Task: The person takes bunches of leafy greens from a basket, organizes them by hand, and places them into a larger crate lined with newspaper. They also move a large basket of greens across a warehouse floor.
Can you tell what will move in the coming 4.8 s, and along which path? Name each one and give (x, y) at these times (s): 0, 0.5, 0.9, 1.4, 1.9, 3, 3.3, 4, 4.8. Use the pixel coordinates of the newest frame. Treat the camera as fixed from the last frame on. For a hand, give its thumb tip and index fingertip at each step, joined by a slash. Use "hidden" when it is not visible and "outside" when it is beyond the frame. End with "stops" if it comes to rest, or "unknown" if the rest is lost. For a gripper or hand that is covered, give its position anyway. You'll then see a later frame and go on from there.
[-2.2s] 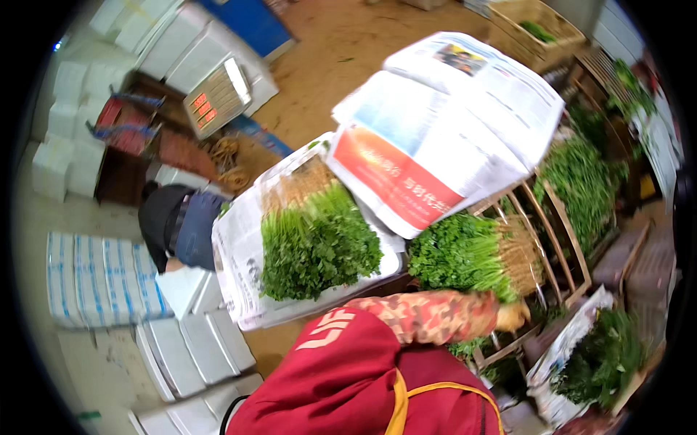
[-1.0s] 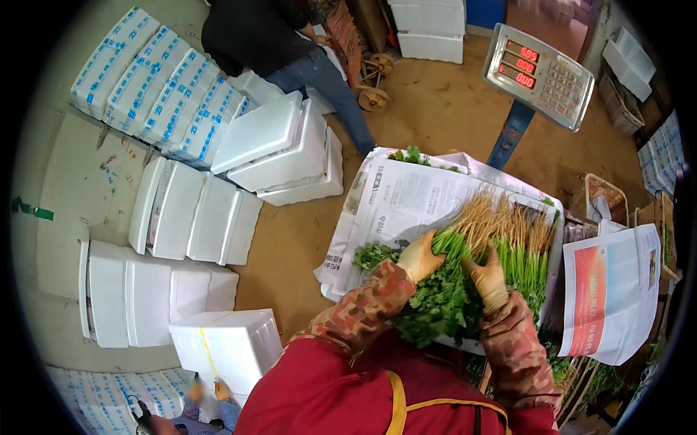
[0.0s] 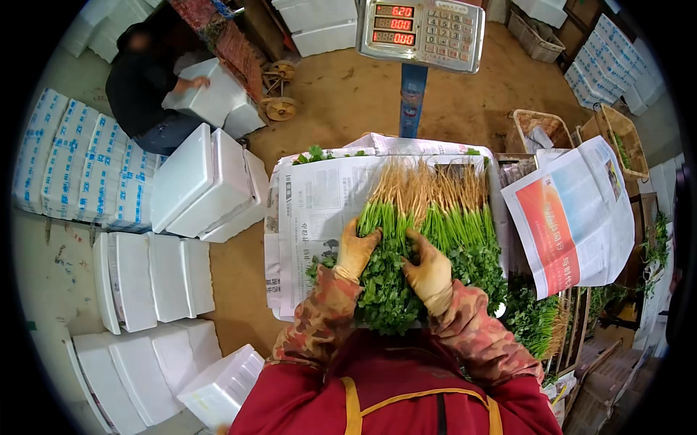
bunch of cilantro with roots: (390, 250) (386, 249) (383, 246) (389, 242) (377, 246) (382, 246) (381, 246) (389, 249) (418, 251)
bunch of cilantro with roots: (536, 321) (536, 321) (536, 321) (536, 321) (536, 321) (536, 321) (536, 321) (536, 321) (538, 346)
left hand: (377, 229)/(370, 216) (373, 227)/(370, 220) (366, 229)/(348, 217) (404, 248)/(391, 217) (366, 244)/(368, 220) (379, 247)/(376, 224) (400, 256)/(396, 223) (415, 260)/(424, 234) (541, 334)/(552, 316)
right hand: (400, 262)/(412, 230) (393, 247)/(405, 214) (405, 257)/(417, 229) (418, 216)/(424, 209) (384, 215)/(394, 195) (395, 220)/(396, 210) (402, 220)/(404, 207) (530, 342)/(534, 329) (529, 366)/(528, 365)

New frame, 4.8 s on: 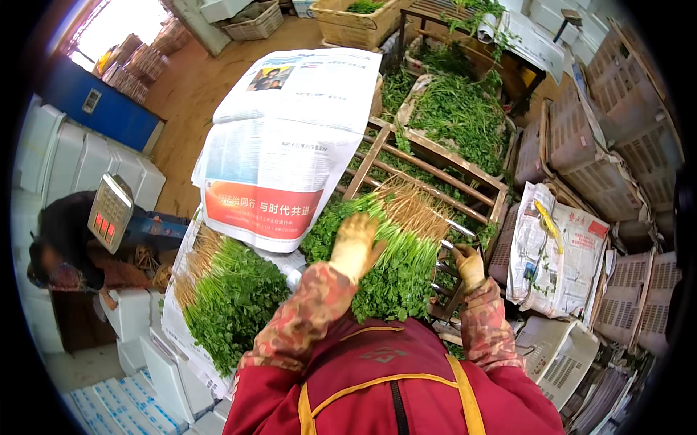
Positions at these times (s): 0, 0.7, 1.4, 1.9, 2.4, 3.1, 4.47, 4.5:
bunch of cilantro with roots: (394, 250) (395, 258) (391, 263) (436, 179) (412, 217) (405, 275) (427, 258) (428, 255)
left hand: (382, 240)/(372, 216) (405, 247)/(384, 207) (400, 250)/(376, 212) (341, 209)/(335, 186) (366, 218)/(367, 200) (405, 235)/(399, 239) (418, 263)/(403, 247) (417, 268)/(400, 245)
right hand: (453, 249)/(455, 247) (424, 214)/(423, 206) (391, 223)/(395, 210) (447, 213)/(439, 209) (425, 237)/(432, 224) (410, 227)/(411, 223) (453, 260)/(456, 246) (454, 261)/(457, 246)

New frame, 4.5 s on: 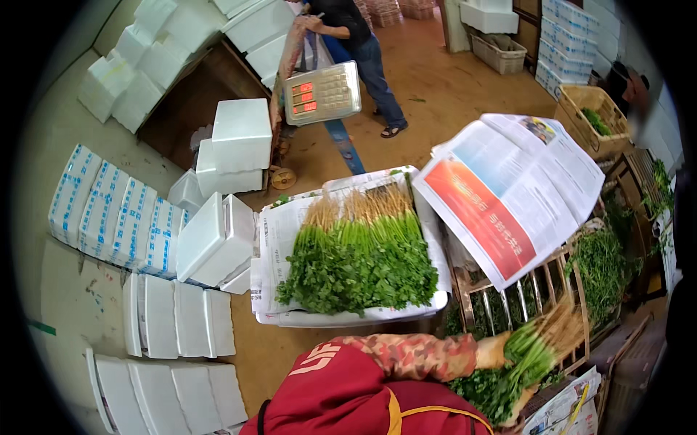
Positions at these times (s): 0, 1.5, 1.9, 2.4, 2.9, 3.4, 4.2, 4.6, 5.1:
bunch of cilantro with roots: (517, 359) (292, 264) (268, 260) (274, 251) (277, 256) (274, 249) stops
left hand: (504, 361)/(507, 336) (288, 280)/(280, 268) (266, 272)/(261, 259) (304, 269)/(292, 241) (302, 268)/(292, 244) (343, 246)/(344, 222) (302, 228)/(294, 216) (310, 232)/(305, 221) (335, 221)/(328, 197)
right hand: (524, 377)/(532, 368) (309, 276)/(327, 247) (296, 278)/(312, 251) (304, 290)/(303, 258) (311, 288)/(308, 257) (377, 243)/(391, 215) (361, 219)/(372, 195) (364, 220)/(375, 202) (474, 223)/(478, 210)

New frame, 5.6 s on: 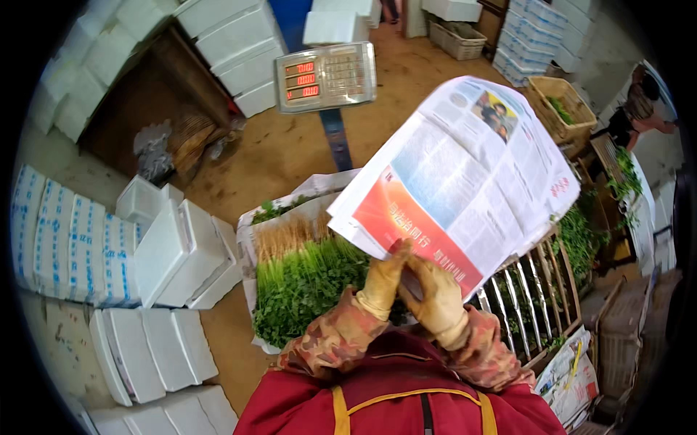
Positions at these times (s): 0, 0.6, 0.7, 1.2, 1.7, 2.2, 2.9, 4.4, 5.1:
newspaper sheet with red banner: (457, 185) (347, 251) (339, 251) (350, 250) (385, 244) (410, 240) stops
large bunch of cilantro with roots: hidden hidden hidden hidden (447, 421) (447, 421) (444, 416) (462, 420) (472, 427)
left hand: (407, 251)/(405, 241) (261, 261)/(262, 253) (255, 259)/(256, 244) (254, 256)/(236, 242) (367, 253)/(374, 233) (464, 390)/(476, 385) (431, 395)/(440, 390) (454, 402)/(456, 404) outside
right hand: (407, 290)/(410, 264) (401, 259)/(408, 239) (403, 254)/(412, 233) (409, 260)/(421, 251) (451, 348)/(467, 336) (417, 419)/(435, 406) (433, 391)/(440, 383) (460, 426)/(475, 415) outside

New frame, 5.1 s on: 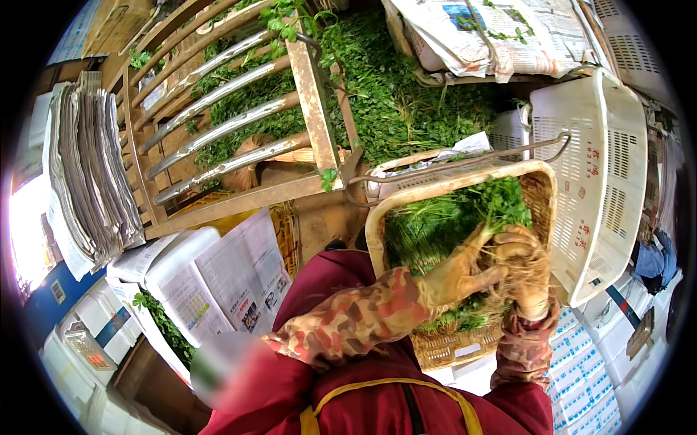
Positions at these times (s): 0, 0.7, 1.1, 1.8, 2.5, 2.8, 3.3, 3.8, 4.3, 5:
large bunch of cilantro with roots: (468, 228) (528, 308) (547, 326) (231, 148) (201, 151) (214, 143) (218, 138) (208, 151) (197, 157) (212, 164)
small bunch of cilantro with roots: hidden hidden hidden (159, 173) (129, 171) stops
left hand: (495, 278)/(497, 230) (435, 204)/(437, 194) (430, 271)/(421, 197) (175, 168)/(171, 167) (204, 148)/(188, 114) (200, 135)/(195, 124) (195, 118)/(197, 111) (190, 124)/(200, 111) (174, 133)/(180, 123) (229, 102)/(248, 93)
right hand: (503, 257)/(504, 243) (557, 300)/(552, 286) (593, 285)/(584, 263) (274, 45)/(272, 63) (215, 80)/(233, 70) (213, 83)/(241, 72) (202, 79)/(207, 77) (193, 96)/(199, 90) (195, 111)/(197, 97) (181, 114)/(177, 96)

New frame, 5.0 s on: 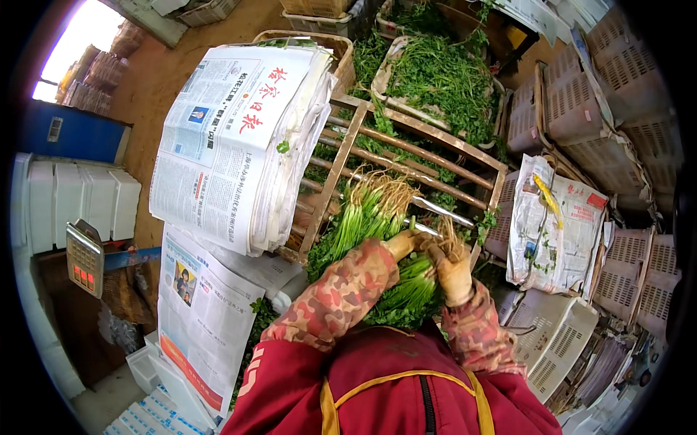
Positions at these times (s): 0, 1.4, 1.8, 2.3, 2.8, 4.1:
large bunch of cilantro with roots: (416, 277) (140, 271) (203, 270) (194, 276) (189, 282) (189, 282)
small bunch of cilantro with roots: (354, 223) (354, 223) (354, 223) (354, 223) (354, 223) (367, 242)
left hand: (423, 235)/(430, 233) (183, 310)/(187, 271) (206, 287)/(204, 277) (202, 277)/(202, 273) (167, 310)/(160, 308) (352, 220)/(340, 201)
right hand: (435, 251)/(434, 235) (149, 212)/(149, 192) (241, 277)/(245, 275) (217, 307)/(211, 302) (265, 323)/(251, 312) (393, 220)/(392, 220)

